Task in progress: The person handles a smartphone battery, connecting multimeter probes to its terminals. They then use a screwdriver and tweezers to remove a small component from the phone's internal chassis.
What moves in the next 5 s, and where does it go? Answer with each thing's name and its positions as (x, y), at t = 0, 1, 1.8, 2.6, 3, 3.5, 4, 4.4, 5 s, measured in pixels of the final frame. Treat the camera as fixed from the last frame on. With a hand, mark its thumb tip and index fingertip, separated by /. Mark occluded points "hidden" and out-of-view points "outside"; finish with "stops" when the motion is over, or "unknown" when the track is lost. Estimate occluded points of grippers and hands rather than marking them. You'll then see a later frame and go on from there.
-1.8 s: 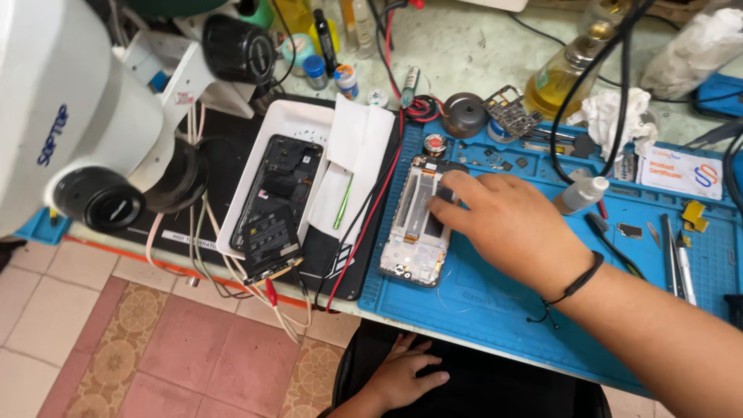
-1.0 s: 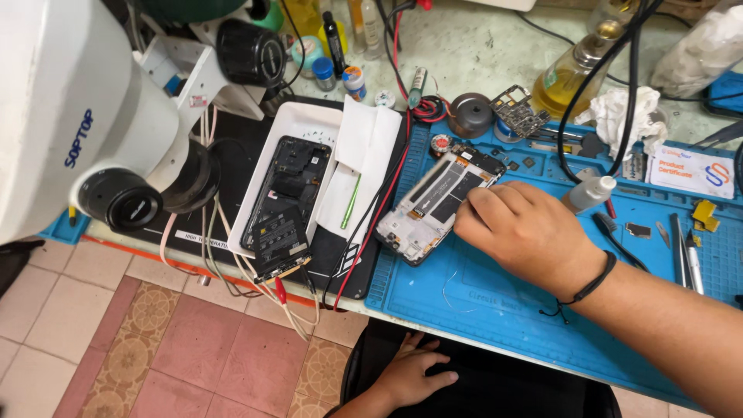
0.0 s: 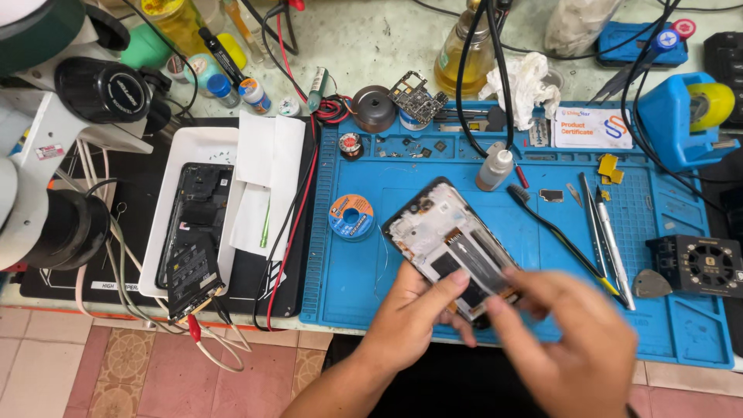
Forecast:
open smartphone chassis: (453, 250) (470, 274) (482, 279) (491, 285) (494, 287) (501, 301) (478, 289) (483, 269) (490, 275)
black and yellow toothbrush: (565, 242) (565, 242) (565, 242) (565, 242) (565, 242) (565, 242) (565, 242) (565, 242) (543, 225)
left hand: (458, 280)/(463, 248) (460, 296)/(455, 242) (466, 307)/(467, 253) (468, 316)/(470, 258) (468, 316)/(472, 260) (471, 330)/(477, 301) (468, 310)/(392, 231) (456, 313)/(426, 220) (452, 306)/(424, 221)
right hand: (487, 305)/(506, 267) (517, 290)/(521, 280) (491, 290)/(497, 260) (492, 289)/(518, 277) (494, 295)/(519, 285) (497, 311)/(514, 302) (495, 273)/(499, 249) (484, 248)/(477, 239) (549, 228)/(550, 214)

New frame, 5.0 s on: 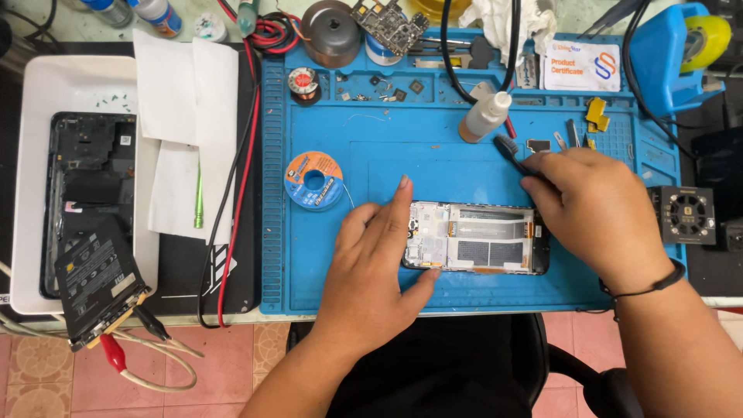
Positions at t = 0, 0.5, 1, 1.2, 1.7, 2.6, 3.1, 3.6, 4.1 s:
black and yellow toothbrush: (534, 180) (604, 100) outside outside outside (559, 264) (520, 261) (551, 259) (543, 261)
left hand: (432, 273)/(402, 182) (425, 271)/(393, 192) (427, 270)/(399, 191) (430, 267)/(402, 188) (434, 265)/(407, 187) (428, 277)/(408, 178) (425, 278)/(410, 179) (425, 276)/(414, 181) (427, 276)/(419, 181)
right hand: (528, 182)/(530, 166) (727, 98)/outside outside outside outside (491, 276)/(466, 261) (475, 278)/(453, 264) (484, 275)/(471, 265) (491, 275)/(467, 262)

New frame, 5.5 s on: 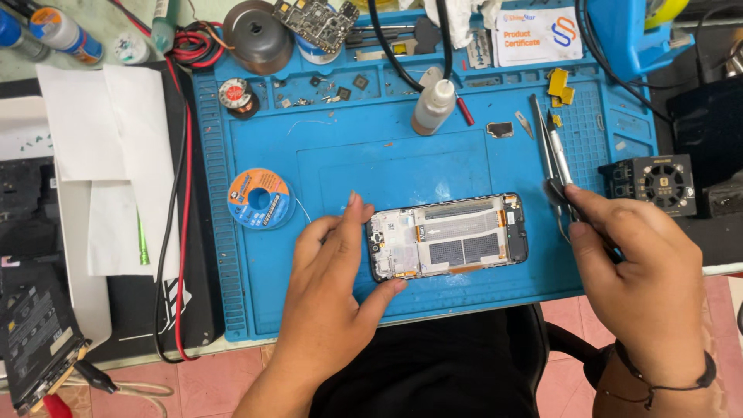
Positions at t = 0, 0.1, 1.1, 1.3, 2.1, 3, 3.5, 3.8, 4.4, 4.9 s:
open smartphone chassis: (446, 237) (445, 237) (410, 248) (403, 248) (401, 251) (426, 244) (427, 246) (422, 250) (425, 247) (427, 247)
black and yellow toothbrush: (586, 221) (584, 221) (538, 204) (542, 213) (589, 172) stops
silver precision screwdriver: hidden hidden hidden hidden hidden hidden hidden hidden (700, 307) (637, 258)
metal tweezers: (546, 157) (546, 157) (549, 143) (564, 156) stops
left hand: (400, 284)/(354, 195) (399, 284)/(355, 196) (362, 296)/(346, 242) (354, 298)/(336, 244) (354, 294)/(337, 244) (384, 292)/(370, 238) (383, 293)/(367, 240) (373, 296)/(356, 245) (377, 294)/(362, 238) (382, 295)/(366, 237)
right hand: (576, 226)/(579, 191) (577, 225)/(582, 191) (553, 179)/(561, 171) (532, 217)/(552, 211) (595, 410)/(599, 410) (715, 244)/(709, 244) (717, 287)/(716, 283) (737, 321)/(736, 316) (699, 301)/(698, 283) (600, 254)/(627, 231)

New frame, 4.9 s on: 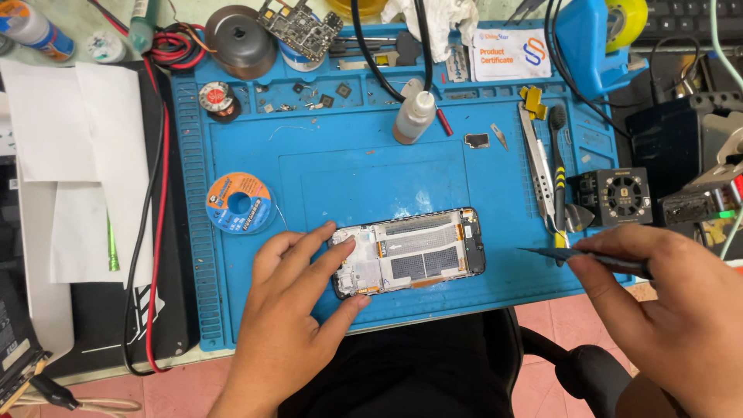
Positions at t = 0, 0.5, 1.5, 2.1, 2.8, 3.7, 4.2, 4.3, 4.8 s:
silver precision screwdriver: (604, 261) (556, 252) (527, 244) (532, 249) (544, 243) (566, 236) (560, 239) (559, 238) (458, 184)
right hand: (570, 258)/(594, 236) (528, 257)/(561, 237) (524, 241)/(537, 205) (533, 248)/(521, 198) (537, 252)/(532, 202) (567, 237)/(571, 218) (564, 240)/(569, 222) (566, 239)/(572, 220) (476, 202)/(484, 193)

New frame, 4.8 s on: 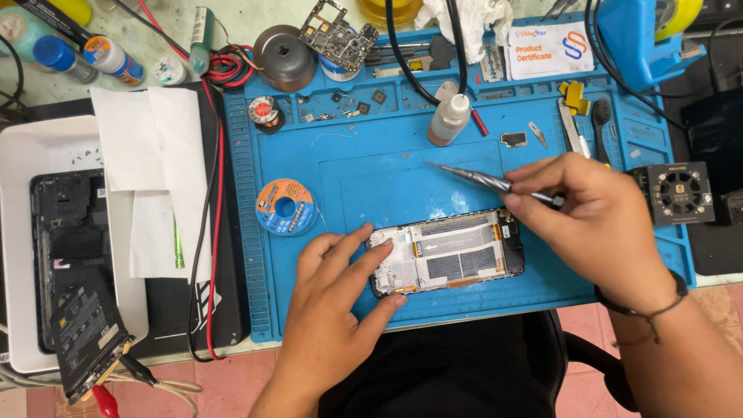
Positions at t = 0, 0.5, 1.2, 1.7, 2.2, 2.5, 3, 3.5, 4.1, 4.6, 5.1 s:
small black speaker module: (512, 248) (512, 248) (514, 246) (514, 242) (514, 242) (514, 252) (512, 249) (502, 234) (515, 234) (551, 231) hidden
left hand: (401, 300)/(386, 244) (401, 302)/(386, 244) (402, 304)/(385, 247) (403, 305)/(386, 249) (401, 308)/(386, 253) (402, 315)/(386, 260) (403, 321)/(381, 280) (402, 317)/(372, 294) (405, 319)/(379, 292) (394, 311)/(375, 277) (389, 306)/(370, 268)
right hand: (516, 202)/(525, 192) (534, 221)/(532, 200) (496, 265)/(516, 220) (496, 262)/(519, 226) (495, 257)/(521, 231) (506, 279)/(535, 245) (498, 253)/(523, 240) (488, 238)/(510, 229) (507, 243)/(525, 239) (555, 243)/(573, 241) (488, 233)/(490, 213)

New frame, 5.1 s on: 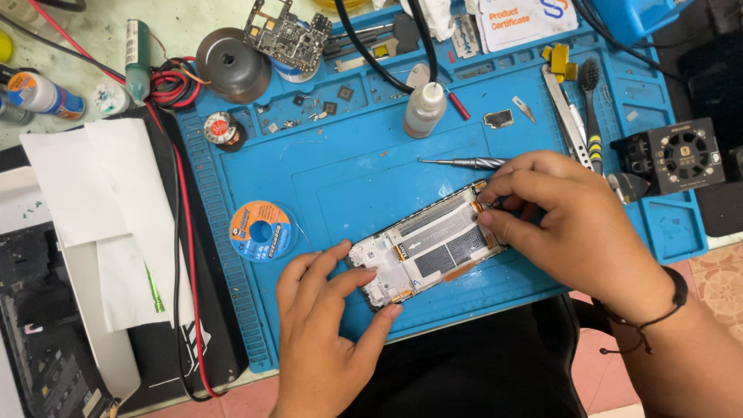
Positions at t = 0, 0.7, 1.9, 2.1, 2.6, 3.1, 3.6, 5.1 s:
open smartphone chassis: (427, 245) (431, 248) (434, 250) (434, 250) (431, 251) (431, 251) (429, 255) (426, 270)
left hand: (392, 310)/(366, 275) (394, 311)/(369, 277) (395, 313)/(372, 277) (393, 311)/(372, 276) (392, 310)/(369, 279) (390, 312)/(368, 280) (388, 317)/(364, 288) (379, 329)/(352, 308)
right hand: (485, 221)/(485, 199) (484, 216)/(493, 205) (485, 217)/(506, 209) (503, 234)/(510, 206) (478, 274)/(474, 226) (477, 287)/(472, 230) (476, 288)/(470, 247) (473, 307)/(469, 266)

